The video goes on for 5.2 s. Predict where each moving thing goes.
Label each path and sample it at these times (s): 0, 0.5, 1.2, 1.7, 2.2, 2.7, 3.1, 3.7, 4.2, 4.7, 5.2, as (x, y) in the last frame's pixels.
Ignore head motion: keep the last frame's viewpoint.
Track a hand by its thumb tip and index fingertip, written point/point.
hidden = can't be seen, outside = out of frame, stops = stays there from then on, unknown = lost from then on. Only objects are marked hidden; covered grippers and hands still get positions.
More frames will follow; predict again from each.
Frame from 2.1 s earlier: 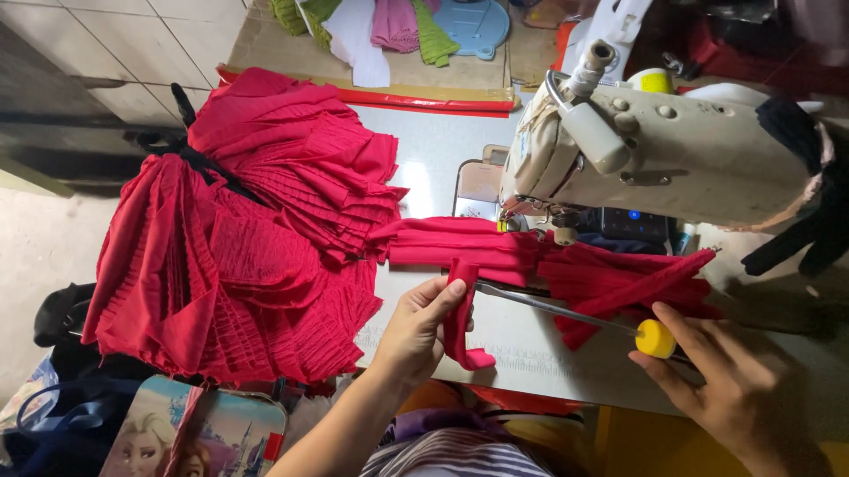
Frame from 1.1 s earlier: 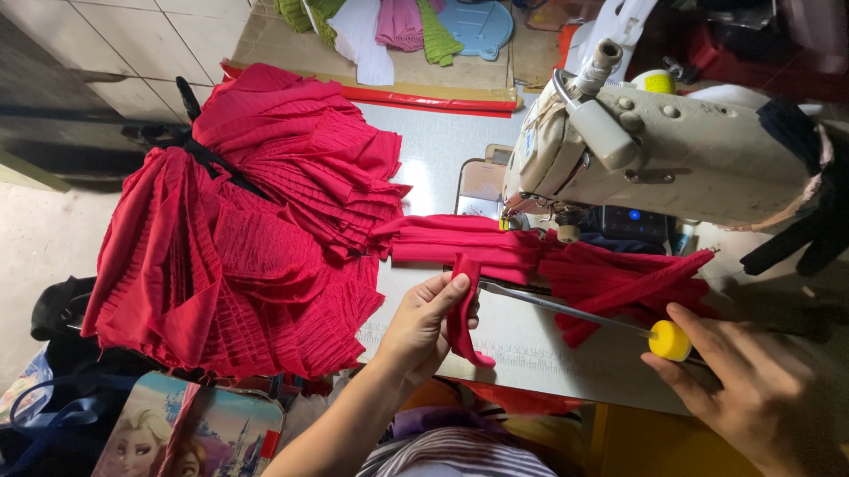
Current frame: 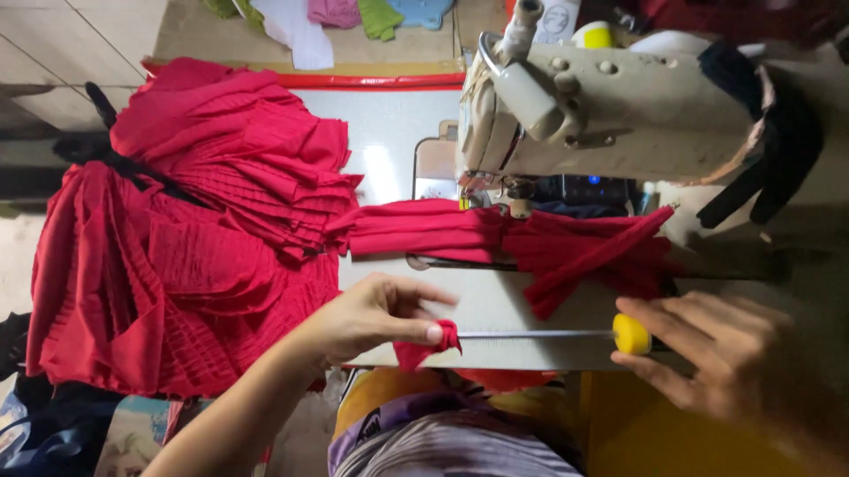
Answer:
yellow and black screwdriver: (600, 334) (607, 337) (540, 323) (483, 362) (478, 348) (576, 340) (695, 337) (765, 336) (639, 321) (572, 334) (566, 328)
red fabric strip: (427, 343) (410, 340) (452, 244) (438, 297) (466, 330) (486, 344) (535, 378) (572, 356) hidden hidden hidden
left hand: (440, 337)/(458, 312) (446, 328)/(476, 314) (398, 284)/(411, 282) (437, 307)/(485, 322) (486, 347)/(509, 338) (486, 348)/(485, 358) (458, 393)/(436, 401) (475, 371)/(452, 379) (455, 248)/(452, 249) (413, 308)/(414, 318) (413, 305)/(416, 312)
right hand: (613, 355)/(622, 306) (622, 363)/(628, 311) (558, 360)/(563, 328) (501, 393)/(484, 364) (503, 390)/(485, 361) (516, 400)/(524, 370) (584, 377)/(623, 354) (658, 344)/(699, 333) (617, 351)/(642, 316) (581, 354)/(592, 313) (578, 347)/(587, 301)

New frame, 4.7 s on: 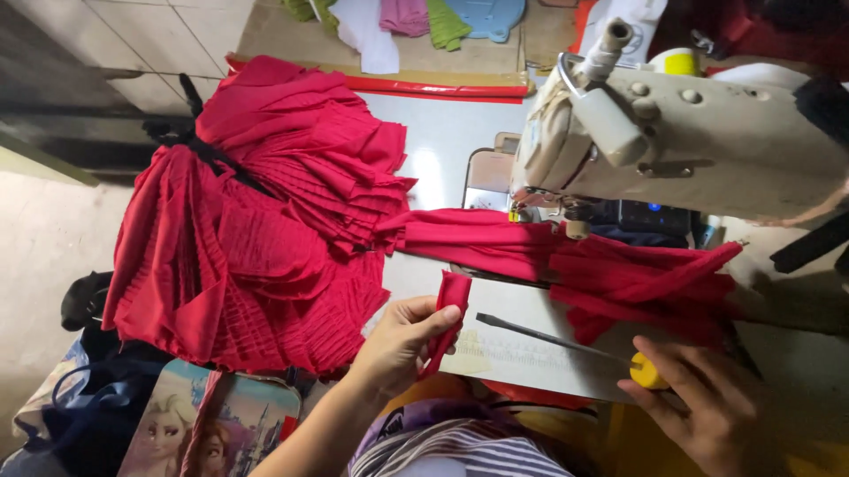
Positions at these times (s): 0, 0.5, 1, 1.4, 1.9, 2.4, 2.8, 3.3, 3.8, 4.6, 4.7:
yellow and black screwdriver: (617, 359) (613, 352) (616, 353) (626, 357) (632, 355) (620, 366) (605, 358) (549, 348) (495, 338) (491, 349) (489, 352)
red fabric strip: (447, 318) (449, 326) (451, 325) (452, 337) (457, 353) (468, 357) (437, 349) (469, 250) (460, 268) (457, 278) (447, 269)
left hand: (456, 312)/(455, 321) (456, 308)/(457, 315) (457, 309)/(459, 316) (468, 321)/(464, 329) (486, 342)/(504, 323) (513, 351)/(511, 351) (478, 341)/(491, 339) (427, 271)/(442, 273) (486, 320)/(501, 311) (457, 293)/(483, 320) (451, 285)/(479, 314)
right hand: (625, 381)/(641, 340) (623, 373)/(639, 327) (623, 370)/(640, 328) (637, 372)/(649, 343) (645, 368)/(649, 347) (630, 382)/(633, 369) (613, 374)/(617, 354) (556, 383)/(557, 344) (502, 386)/(512, 333) (501, 390)/(498, 336) (501, 395)/(497, 339)

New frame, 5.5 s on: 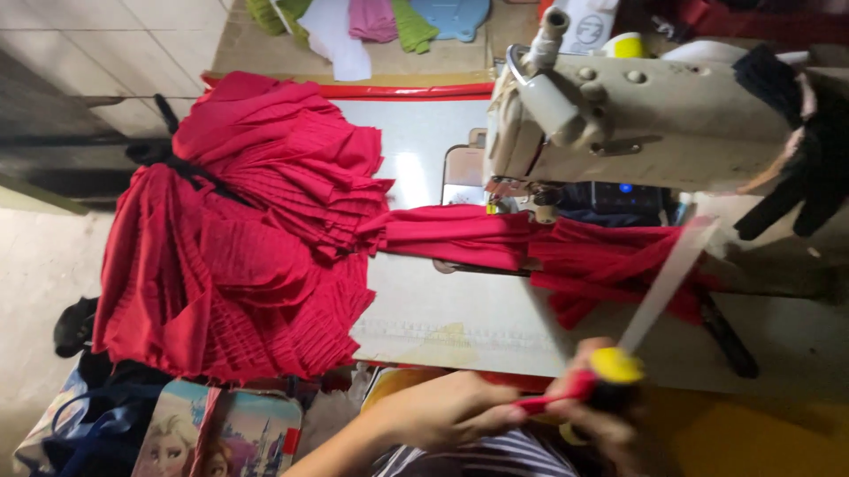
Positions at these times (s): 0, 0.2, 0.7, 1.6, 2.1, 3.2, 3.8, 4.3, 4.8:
yellow and black screwdriver: (634, 338) (800, 369) (778, 276) (584, 332) (581, 330) (585, 321) (592, 339) (576, 342) (482, 359)
red fabric strip: (544, 400) (672, 372) (596, 313) stops
red fabric strip: hidden hidden hidden (419, 332) (416, 331) (422, 333) (412, 335) (462, 255) (408, 278)
left hand: (515, 408)/(487, 422) (466, 400)/(435, 415) (478, 261)/(476, 263) (416, 310)/(424, 314) (414, 307)/(420, 309) (434, 322)/(454, 298) (460, 333)/(477, 322) (428, 292)/(437, 315) (408, 282)/(442, 299)
right hand: (566, 404)/(595, 361) (696, 401)/(744, 358) (687, 312)/(730, 285) (601, 343)/(610, 311) (598, 343)/(606, 307) (607, 337)/(598, 299) (612, 364)/(608, 319) (579, 376)/(598, 331) (491, 399)/(492, 349)

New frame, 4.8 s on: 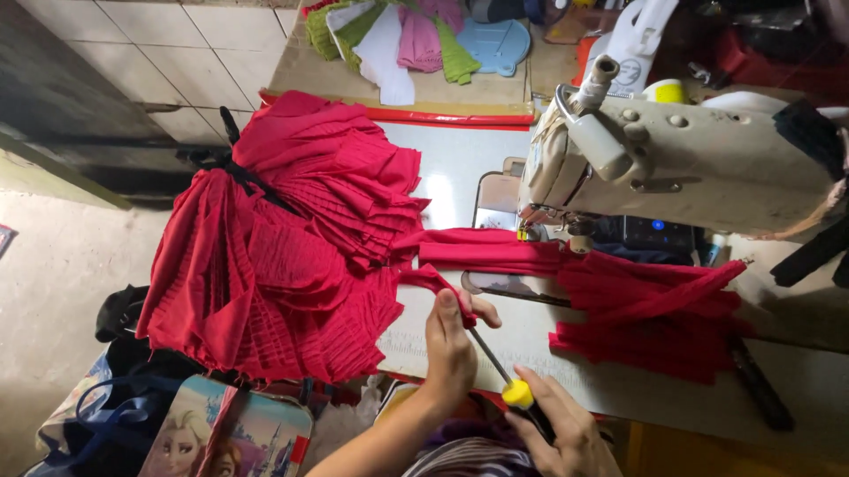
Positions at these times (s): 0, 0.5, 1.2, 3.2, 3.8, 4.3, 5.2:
yellow and black screwdriver: (504, 375) (504, 359) (499, 362) (785, 421) (615, 391) (640, 356) (623, 344)
red fabric strip: (440, 288) (462, 286) (481, 335) hidden hidden hidden hidden
red fabric strip: hidden hidden hidden hidden (494, 243) (454, 343) (465, 338)
left hand: (441, 291)/(471, 311) (474, 315)/(498, 340) (463, 308)/(486, 330) (524, 279)/(543, 274) (499, 258)/(498, 212) (469, 315)/(470, 305) (470, 306)/(474, 315)
right hand: (510, 416)/(515, 366) (508, 397)/(516, 349) (507, 405)/(500, 351) (673, 391)/(714, 391) (616, 428)/(634, 393) (647, 376)/(674, 341) (636, 358)/(643, 337)

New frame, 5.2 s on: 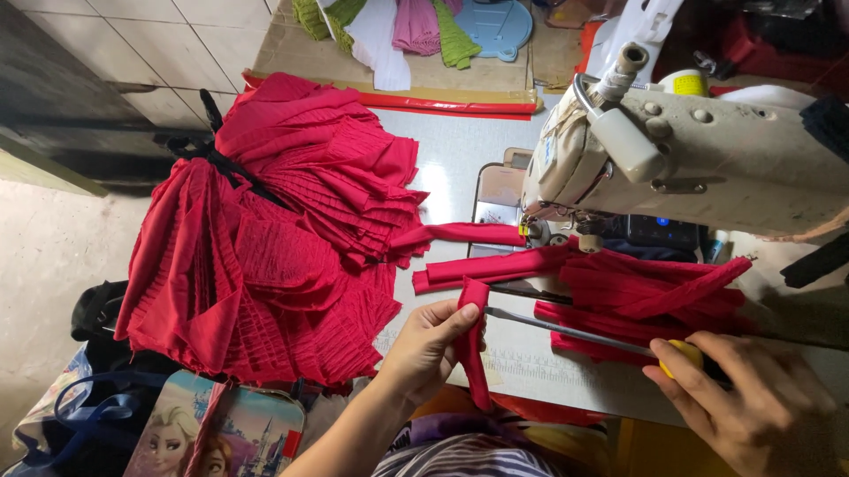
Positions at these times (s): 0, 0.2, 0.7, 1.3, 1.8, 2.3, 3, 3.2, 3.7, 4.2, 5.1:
yellow and black screwdriver: (637, 350) (637, 351) (659, 370) (686, 378) (679, 371) (630, 384) (487, 377) (496, 377) (499, 369) (515, 362) (820, 423)
red fabric strip: (470, 342) (469, 342) (459, 359) (485, 368) (497, 369) (513, 317) (433, 270) (442, 271) (469, 310) (509, 332) (613, 424)
left hand: (475, 309)/(479, 318) (475, 309)/(477, 320) (498, 341)/(502, 335) (515, 350)/(509, 347) (518, 354)/(541, 338) (544, 328)/(544, 320) (447, 263)/(471, 252) (431, 256)/(469, 270) (450, 269)/(485, 293) (505, 329)/(527, 342) (510, 421)/(487, 436)
right hand: (650, 365)/(658, 343) (651, 366)/(659, 347) (669, 380)/(670, 364) (693, 391)/(688, 369) (682, 389)/(680, 364) (637, 409)/(636, 382) (516, 433)/(506, 386) (514, 431)/(507, 390) (514, 410)/(505, 371) (534, 412)/(504, 387) (699, 428)/(751, 415)

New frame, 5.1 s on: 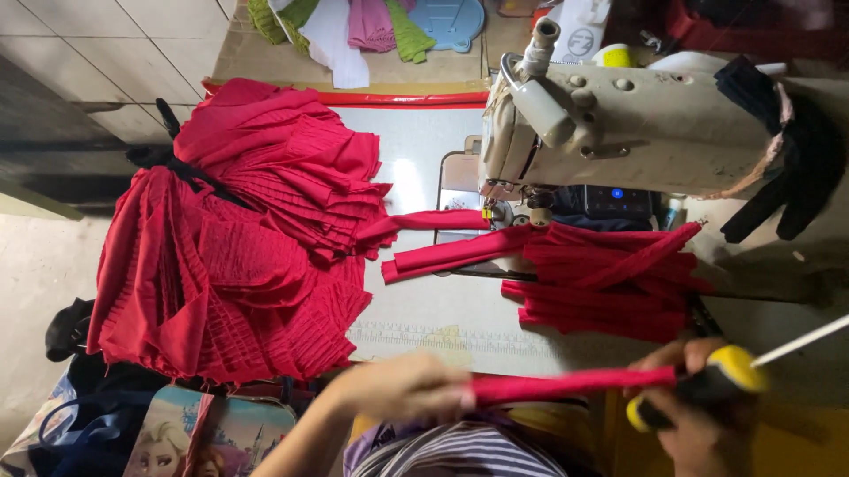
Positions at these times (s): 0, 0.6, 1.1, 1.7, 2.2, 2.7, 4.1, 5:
yellow and black screwdriver: (756, 363) (780, 359) (630, 372) (586, 354) (565, 342) (569, 339) (606, 321) (614, 318)
red fabric strip: (431, 220) (471, 219) (428, 325) (473, 306) (428, 298) (390, 291) (430, 324) (433, 322)
left hand: (471, 390)/(453, 408) (458, 219)/(454, 213) (436, 292)/(426, 325) (489, 306)/(481, 297) (481, 282)/(480, 274) (478, 276)/(477, 277) (439, 299)/(444, 309) (446, 302)/(451, 313)
right hand: (652, 381)/(697, 364) (684, 340)/(723, 350) (623, 400)/(631, 355) (566, 357)/(578, 350) (590, 362)/(583, 342) (597, 364)/(598, 353) (629, 324)/(625, 309) (625, 305)/(630, 302)

